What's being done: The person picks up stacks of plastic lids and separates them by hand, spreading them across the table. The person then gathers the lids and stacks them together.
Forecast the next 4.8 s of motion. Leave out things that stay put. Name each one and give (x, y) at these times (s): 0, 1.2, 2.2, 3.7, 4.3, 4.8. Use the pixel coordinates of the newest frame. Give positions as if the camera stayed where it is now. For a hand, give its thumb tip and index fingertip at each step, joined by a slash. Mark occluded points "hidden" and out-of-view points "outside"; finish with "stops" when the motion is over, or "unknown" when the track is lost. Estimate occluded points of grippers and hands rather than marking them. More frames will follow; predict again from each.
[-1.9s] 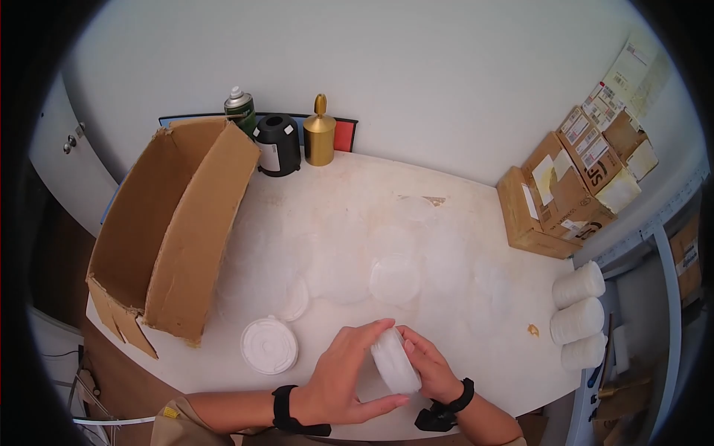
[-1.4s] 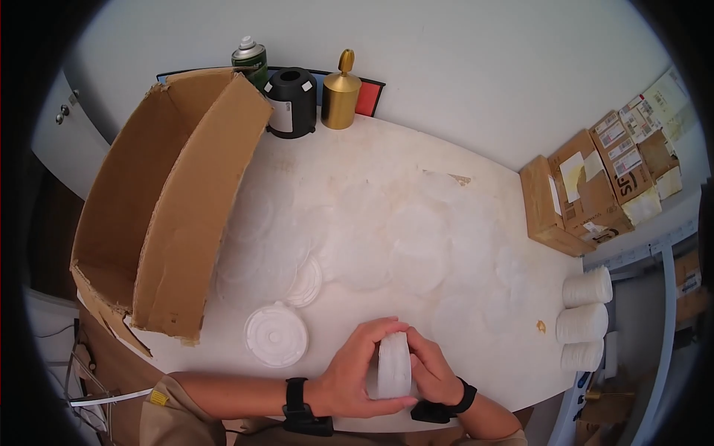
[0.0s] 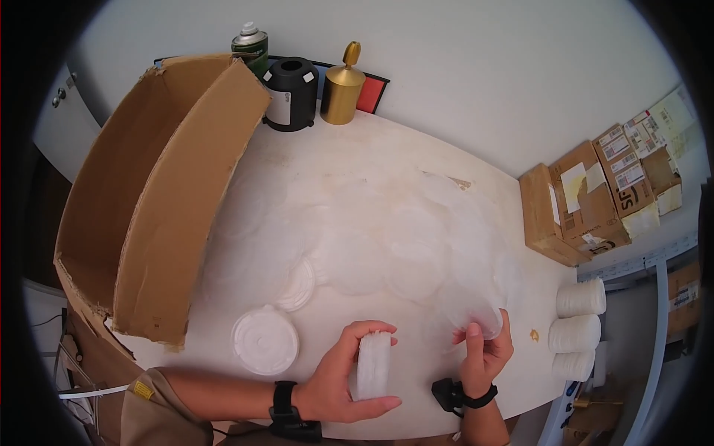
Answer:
stack of translucent plastic lids: (374, 366) (388, 377) (381, 372) (394, 381) stops
left hand: (395, 403)/(388, 328) (405, 409)/(404, 339) (404, 408)/(393, 336) (403, 411)/(410, 352) (403, 412)/(409, 357) unknown
right hand: (475, 323)/(469, 314) (413, 376)/(410, 370) (462, 364)/(461, 358) (416, 374)/(413, 374) (416, 377)/(413, 378) (417, 374)/(421, 368)

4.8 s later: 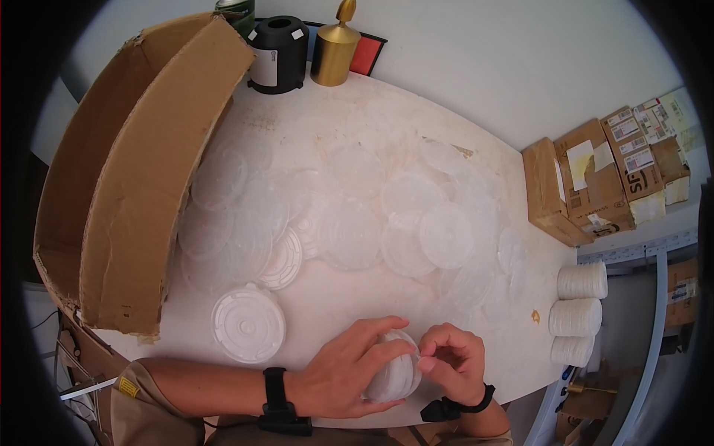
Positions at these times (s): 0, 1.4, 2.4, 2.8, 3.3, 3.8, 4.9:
stack of translucent plastic lids: (393, 369) (369, 369) (359, 399) (363, 399) (364, 399) (363, 404) (356, 407)
translucent plastic lid: hidden (406, 360) (401, 339) (392, 338) (397, 339) (398, 344) (411, 351)
right hand: (418, 361)/(422, 354) (426, 374)/(427, 372) (407, 367)/(411, 365) (393, 371)/(402, 370) (394, 373)/(404, 370) (397, 375)/(405, 372) (423, 349)/(422, 335)

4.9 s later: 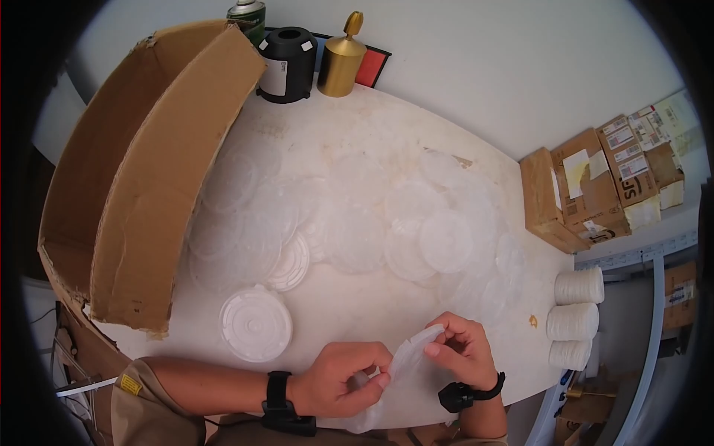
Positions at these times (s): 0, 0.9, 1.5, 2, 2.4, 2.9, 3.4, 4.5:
stack of translucent plastic lids: (360, 405) (358, 390) (366, 376) (384, 353) (388, 352) (388, 353) (386, 359) (385, 371)
translucent plastic lid: (413, 351) (420, 275) (420, 275) hidden hidden hidden hidden hidden
left hand: (385, 375)/(386, 374) (371, 334)/(377, 337) (363, 332)/(373, 327) (397, 387)/(399, 316) (398, 385)/(398, 316) (394, 386)/(399, 316) (389, 388)/(402, 319) (384, 398)/(413, 326)
right hand: (425, 349)/(423, 336) (466, 312)/(471, 277) (371, 407)/(381, 392) (382, 391)/(390, 385) (394, 390)/(396, 385) (400, 389)/(400, 386) (397, 393)/(397, 389) (396, 396)/(397, 392)

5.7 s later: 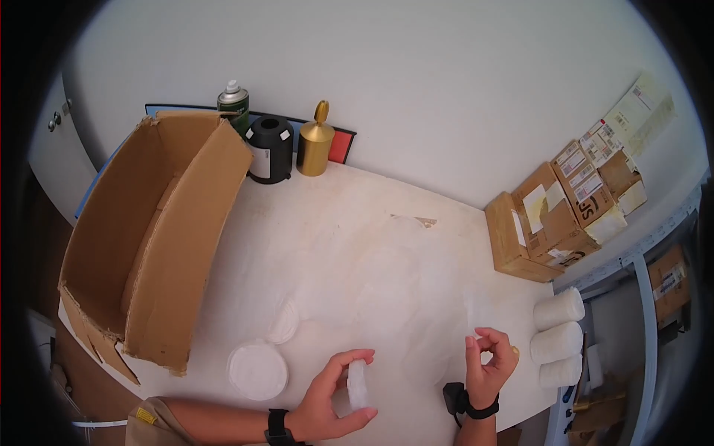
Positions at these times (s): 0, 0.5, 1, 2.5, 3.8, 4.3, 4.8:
stack of translucent plastic lids: (357, 385) (364, 379) (359, 378) (370, 396) (363, 383) stops
right hand: (470, 338)/(476, 335) (382, 407)/(387, 401) (455, 341)/(459, 338) (390, 404)/(390, 403) (403, 388)/(406, 376) (384, 409)/(388, 409) (378, 413)/(383, 411)

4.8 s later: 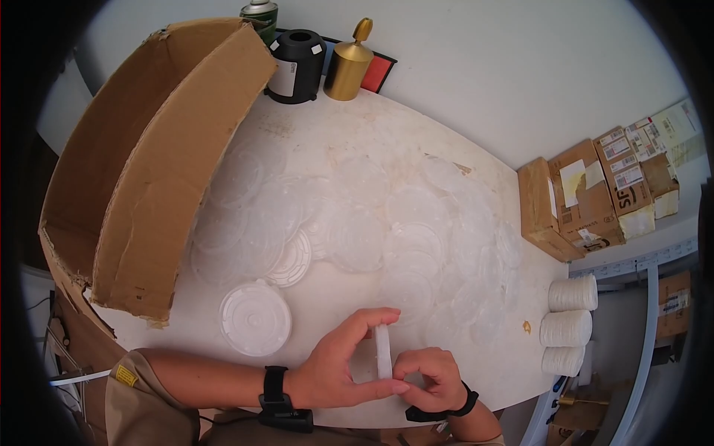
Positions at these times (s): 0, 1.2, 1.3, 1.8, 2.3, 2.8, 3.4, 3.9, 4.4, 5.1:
translucent plastic lid: hidden hidden hidden hidden hidden (413, 351) (490, 292) hidden hidden hidden
right hand: (393, 382)/(398, 380) (393, 390)/(397, 385) (392, 388)/(398, 384) (396, 387)/(401, 384) (391, 385)/(399, 381) (437, 353)/(440, 350) (473, 322)/(482, 314) (401, 375)/(407, 374) (429, 354)/(431, 351) (419, 357)/(422, 343)

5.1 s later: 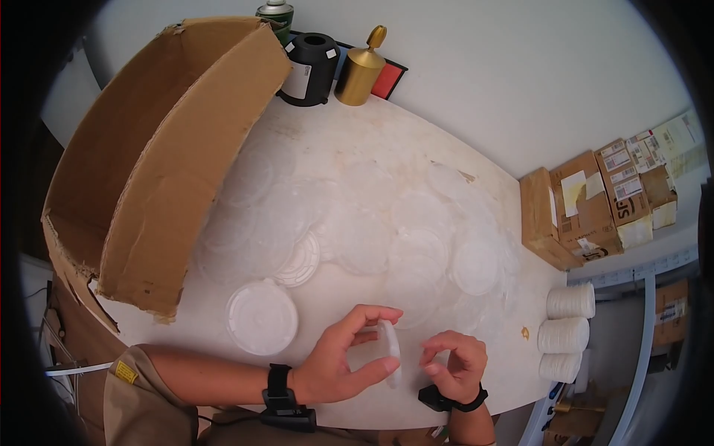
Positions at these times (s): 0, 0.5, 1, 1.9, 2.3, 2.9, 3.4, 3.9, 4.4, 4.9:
stack of translucent plastic lids: (389, 350) (394, 348) (392, 349) (393, 350) (393, 351) (389, 351) (391, 348) (404, 337) (403, 337) (396, 334)
right hand: (423, 358)/(427, 345) (407, 375)/(410, 373) (405, 376)/(408, 377) (407, 377)/(410, 376) (407, 377)/(410, 376) (394, 383)/(399, 380) (399, 378)/(404, 375) (400, 370)/(408, 368) stops

